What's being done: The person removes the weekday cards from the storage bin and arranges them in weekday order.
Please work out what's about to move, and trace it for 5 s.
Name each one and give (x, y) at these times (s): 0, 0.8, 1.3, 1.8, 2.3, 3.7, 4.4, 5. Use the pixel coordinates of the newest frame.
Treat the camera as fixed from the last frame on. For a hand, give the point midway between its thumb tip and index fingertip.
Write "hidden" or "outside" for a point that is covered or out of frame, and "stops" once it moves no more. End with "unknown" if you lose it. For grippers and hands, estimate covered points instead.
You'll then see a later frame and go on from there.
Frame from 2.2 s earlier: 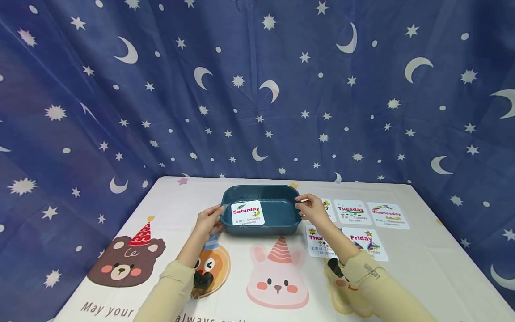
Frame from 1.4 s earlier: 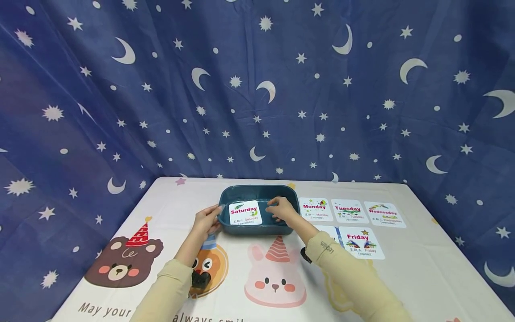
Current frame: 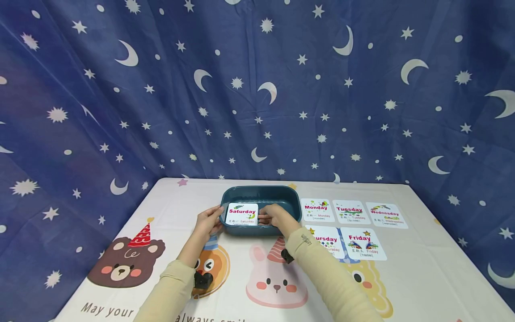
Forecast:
Saturday card: (242, 214) (241, 207) (242, 204) (242, 200) (243, 199) (265, 187) (297, 199) (336, 218)
right hand: (259, 212) (250, 208) (252, 203) (253, 199) (254, 198) (277, 188) (311, 201) (350, 219)

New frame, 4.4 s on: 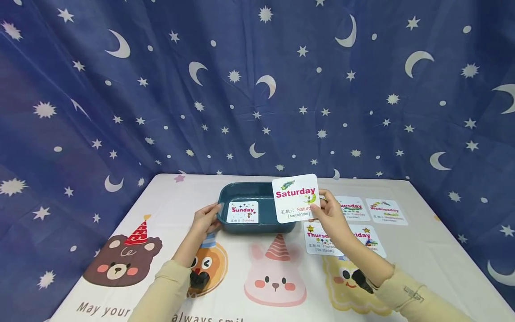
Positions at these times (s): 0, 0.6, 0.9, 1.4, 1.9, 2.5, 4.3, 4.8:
Saturday card: (296, 198) (336, 216) (360, 221) (389, 225) (402, 227) (402, 230) hidden hidden
right hand: (310, 199) (350, 218) (374, 225) (402, 226) (415, 226) (414, 226) unknown

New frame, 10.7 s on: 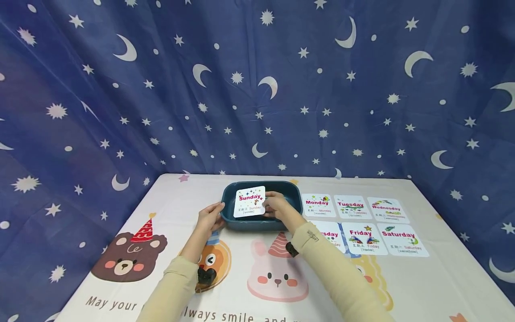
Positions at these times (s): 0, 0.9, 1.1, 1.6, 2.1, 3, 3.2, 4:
Sunday card: (249, 201) (259, 200) (263, 204) (277, 212) (298, 223) (329, 264) (331, 269) (331, 276)
right hand: (262, 200) (274, 199) (278, 200) (293, 205) (311, 216) (340, 252) (341, 258) (337, 266)

